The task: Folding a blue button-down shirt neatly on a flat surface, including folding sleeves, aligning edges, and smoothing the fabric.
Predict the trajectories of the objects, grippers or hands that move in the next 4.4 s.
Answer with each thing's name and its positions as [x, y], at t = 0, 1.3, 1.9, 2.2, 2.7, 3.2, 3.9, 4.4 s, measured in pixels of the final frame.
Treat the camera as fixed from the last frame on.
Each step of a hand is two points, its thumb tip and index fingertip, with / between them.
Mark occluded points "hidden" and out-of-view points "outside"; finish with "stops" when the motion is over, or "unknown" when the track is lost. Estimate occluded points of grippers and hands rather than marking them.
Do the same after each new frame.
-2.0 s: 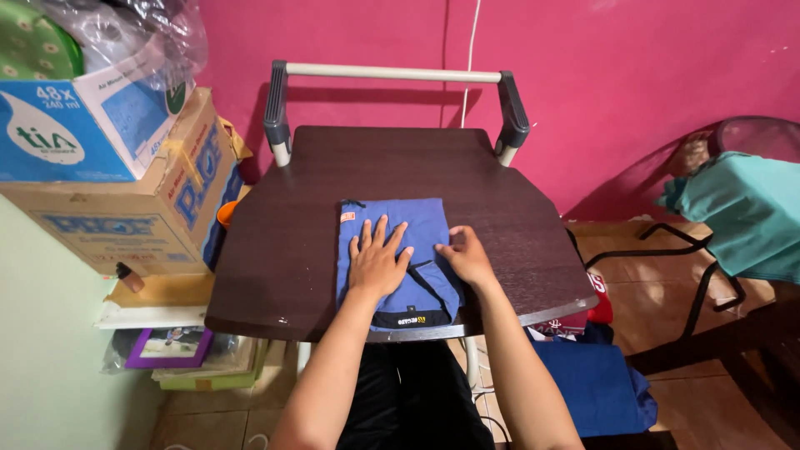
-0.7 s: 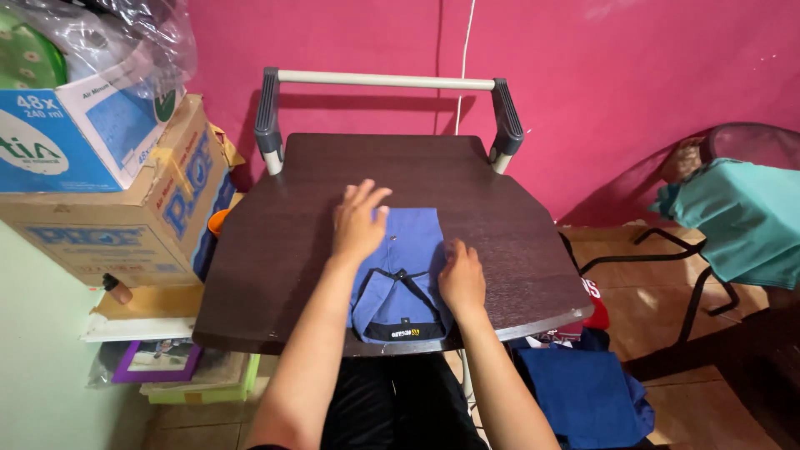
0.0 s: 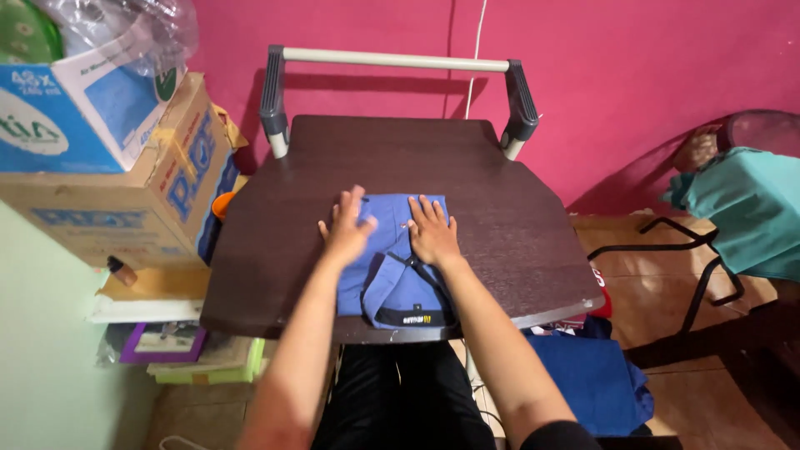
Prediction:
blue button-down shirt: [394, 260] [445, 278] [435, 283] [431, 275] stops
left hand: [369, 222]/[354, 191] [416, 355]/[401, 321] [372, 358]/[376, 334] [369, 370]/[369, 347] [359, 365]/[366, 350] [366, 353]/[362, 334] [371, 344]/[369, 336] [374, 361]/[368, 340]
right hand: [409, 223]/[409, 200] [499, 327]/[510, 295] [505, 299]/[502, 289] [478, 240]/[486, 233] [477, 231]/[483, 233] [483, 220]/[488, 229] [487, 224]/[487, 216] [457, 255]/[453, 248]

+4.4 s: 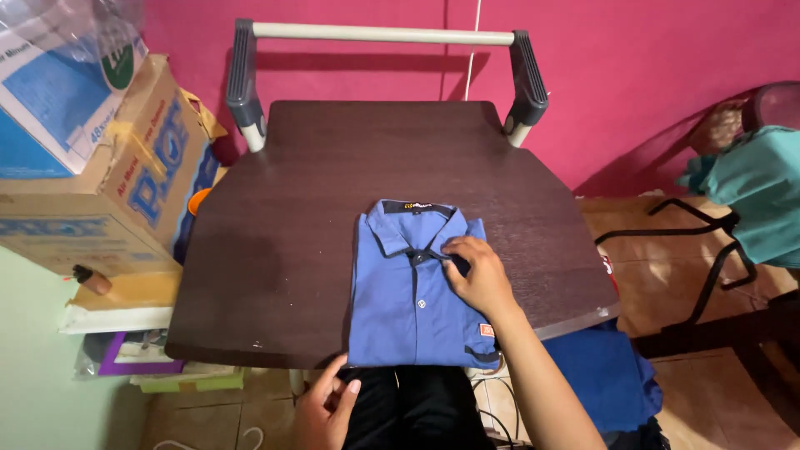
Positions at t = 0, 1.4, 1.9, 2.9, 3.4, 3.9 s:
left hand: [355, 385]/[348, 359] [356, 358]/[356, 338] [348, 361]/[340, 347] [455, 216]/[447, 215] [455, 208]/[449, 194] [459, 223]/[457, 197]
right hand: [447, 263]/[442, 255] [487, 366]/[522, 326] [488, 364]/[509, 337] [471, 239]/[477, 231] [456, 228]/[459, 220] [465, 235]/[466, 214]

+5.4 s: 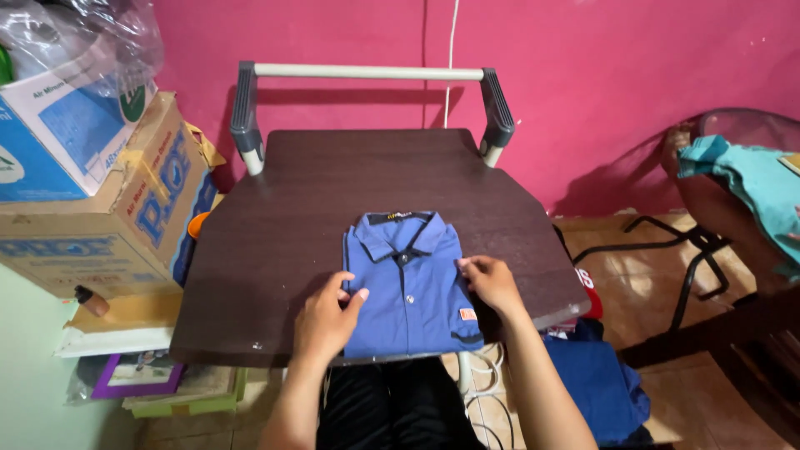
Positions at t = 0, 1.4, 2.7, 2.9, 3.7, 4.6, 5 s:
left hand: [361, 293]/[353, 281] [347, 273]/[342, 260] [415, 324]/[412, 294] [413, 318]/[397, 288] [412, 318]/[396, 286] [394, 262]/[383, 238] [393, 254]/[369, 236]
right hand: [463, 262]/[463, 261] [451, 262]/[454, 264] [447, 312]/[457, 284] [419, 311]/[433, 284] [423, 277]/[429, 239] [402, 273]/[412, 245] [404, 267]/[424, 231]

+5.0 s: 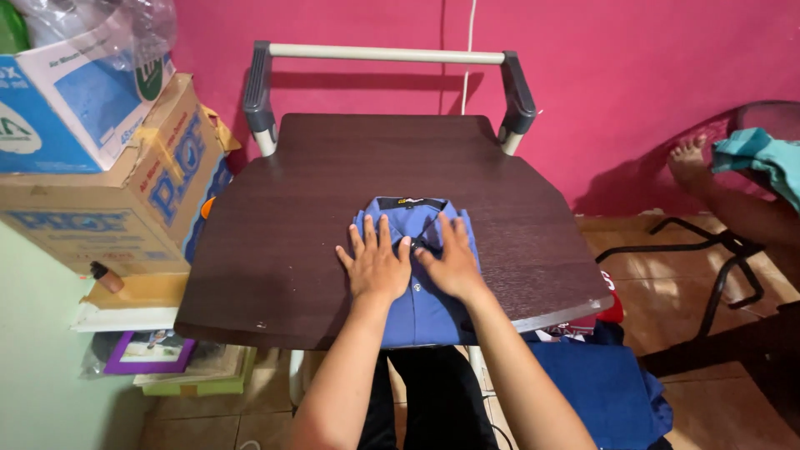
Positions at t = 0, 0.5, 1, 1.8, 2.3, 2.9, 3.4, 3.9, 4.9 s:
left hand: [407, 238]/[383, 220] [408, 238]/[385, 222] [412, 252]/[388, 222] [420, 283]/[408, 250] [407, 299]/[394, 268] [387, 351]/[370, 308] [403, 357]/[385, 307] [395, 367]/[383, 318] [363, 312]/[365, 285]
right hand: [418, 253]/[440, 217] [423, 239]/[445, 219] [434, 251]/[450, 221] [427, 287]/[433, 261] [422, 293]/[430, 265] [446, 366]/[451, 317] [448, 368]/[453, 315] [462, 372]/[457, 314] [479, 302]/[490, 262]

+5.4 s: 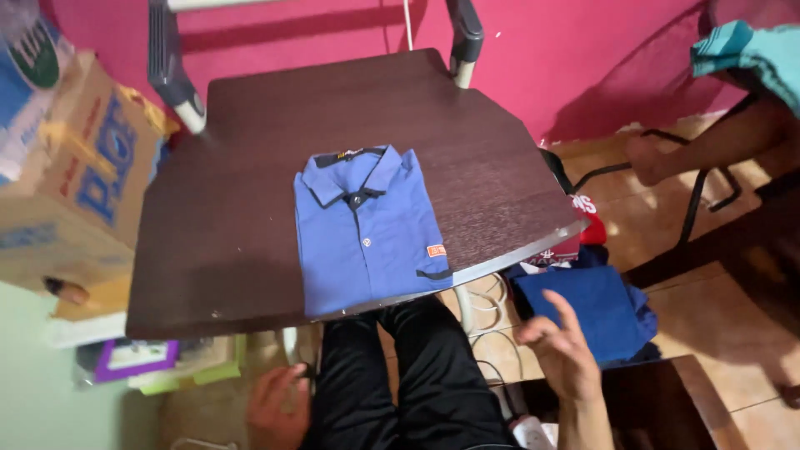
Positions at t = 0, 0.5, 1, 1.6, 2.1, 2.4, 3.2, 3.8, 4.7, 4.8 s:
left hand: [302, 379]/[299, 366] [371, 320]/[394, 291] [345, 341]/[381, 308] [330, 312]/[350, 280] [324, 308]/[338, 273] [332, 315]/[342, 275] [322, 268]/[331, 249] stops
right hand: [556, 338]/[547, 293] [419, 368]/[405, 350] [447, 298]/[438, 281] [405, 274]/[402, 267] [402, 258]/[396, 252] [404, 260]/[398, 252] [360, 253]/[364, 244] [341, 249]/[346, 252] [339, 250]/[337, 249] [338, 251]/[334, 249]

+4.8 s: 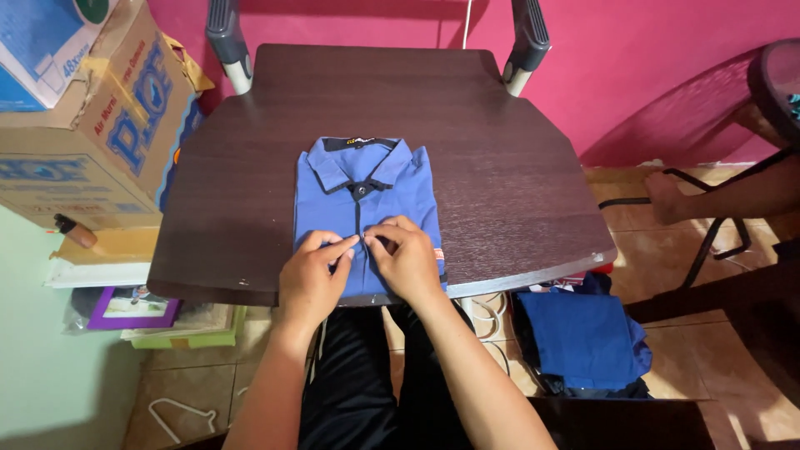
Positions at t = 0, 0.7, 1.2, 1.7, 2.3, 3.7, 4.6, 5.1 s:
left hand: [348, 256]/[357, 240] [349, 255]/[358, 243] [346, 254]/[353, 244] [346, 256]/[353, 245] [347, 192]/[357, 178] [357, 203]/[359, 197] [355, 204]/[355, 196] [347, 197]/[350, 193]
right hand: [369, 240]/[365, 237] [369, 254]/[365, 248] [359, 255]/[365, 243] [360, 252]/[362, 247] [368, 204]/[356, 195] [373, 209]/[373, 203] [371, 206]/[371, 198] [371, 203]/[364, 203]

